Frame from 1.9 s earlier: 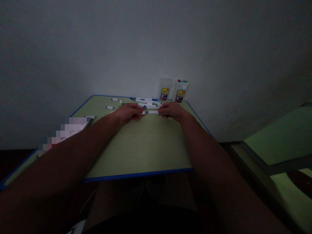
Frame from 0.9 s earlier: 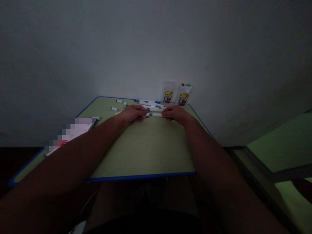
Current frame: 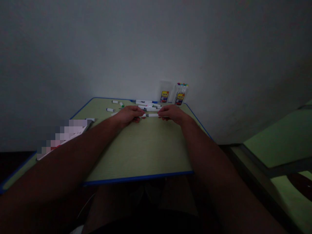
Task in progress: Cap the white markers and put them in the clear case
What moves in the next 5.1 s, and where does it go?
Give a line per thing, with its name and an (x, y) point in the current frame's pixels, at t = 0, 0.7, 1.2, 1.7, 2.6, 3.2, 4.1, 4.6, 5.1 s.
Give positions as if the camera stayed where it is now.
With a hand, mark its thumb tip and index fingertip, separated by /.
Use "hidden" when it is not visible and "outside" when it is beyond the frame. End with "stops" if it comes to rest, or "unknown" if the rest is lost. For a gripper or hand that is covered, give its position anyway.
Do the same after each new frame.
white marker cap with green end: (143, 115) (140, 114) (141, 115) (141, 115) (140, 114) (139, 114) (138, 111) (140, 112) (142, 113)
left hand: (144, 115)/(144, 113) (141, 113)/(142, 110) (142, 112)/(141, 111) (142, 112)/(141, 111) (142, 111)/(141, 110) (142, 111)/(141, 110) (139, 110)/(139, 109) (140, 111)/(141, 110) (143, 113)/(143, 111)
right hand: (158, 116)/(159, 115) (160, 112)/(161, 110) (160, 110)/(160, 108) (159, 110)/(160, 108) (160, 111)/(160, 109) (161, 111)/(160, 108) (161, 110)/(161, 110) (159, 113)/(160, 112) (159, 112)/(161, 111)

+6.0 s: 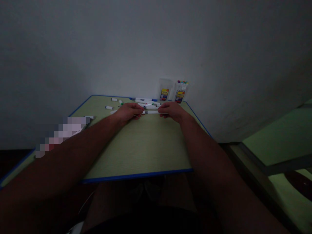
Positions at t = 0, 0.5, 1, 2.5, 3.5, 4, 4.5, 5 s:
white marker with green end: (157, 112) (157, 112) (156, 111) (154, 109) (154, 105) (152, 106) (152, 105) (154, 108)
white marker cap with green end: (143, 112) (144, 112) (143, 113) (141, 111) (139, 108) (139, 110) (138, 108) (140, 105)
right hand: (157, 111)/(159, 110) (158, 111)/(159, 111) (157, 109)/(159, 108) (157, 109)/(160, 106) (157, 108)/(161, 102) (155, 108)/(158, 102) (156, 107)/(159, 103) (158, 110)/(158, 109)

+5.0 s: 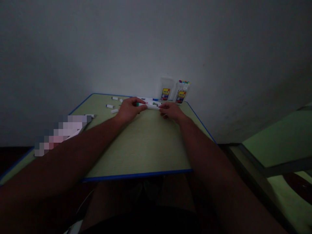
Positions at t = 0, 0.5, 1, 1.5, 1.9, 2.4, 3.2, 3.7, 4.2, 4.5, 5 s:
left hand: (147, 107)/(145, 104) (147, 108)/(145, 104) (142, 106)/(142, 106) (142, 106)/(142, 105) (142, 107)/(141, 106) (143, 107)/(142, 105) (139, 105)/(140, 102) (138, 106)/(139, 102) (139, 108)/(140, 102) (139, 107)/(140, 102) (141, 106)/(140, 103)
right hand: (159, 110)/(159, 109) (159, 110)/(159, 109) (160, 106)/(161, 106) (162, 103)/(163, 102) (162, 103)/(163, 103) (162, 104)/(163, 103) (164, 101)/(165, 101) stops

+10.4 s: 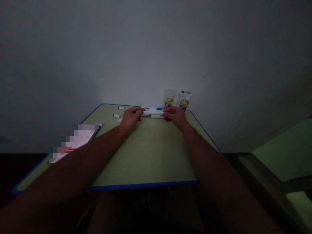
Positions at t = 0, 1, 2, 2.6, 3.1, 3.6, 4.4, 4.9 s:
white marker with green end: (156, 112) (158, 113) (159, 111) (159, 110) stops
right hand: (162, 114)/(164, 112) (165, 115)/(167, 111) (166, 112)/(168, 109) (167, 108)/(168, 110) (169, 106)/(171, 108) stops

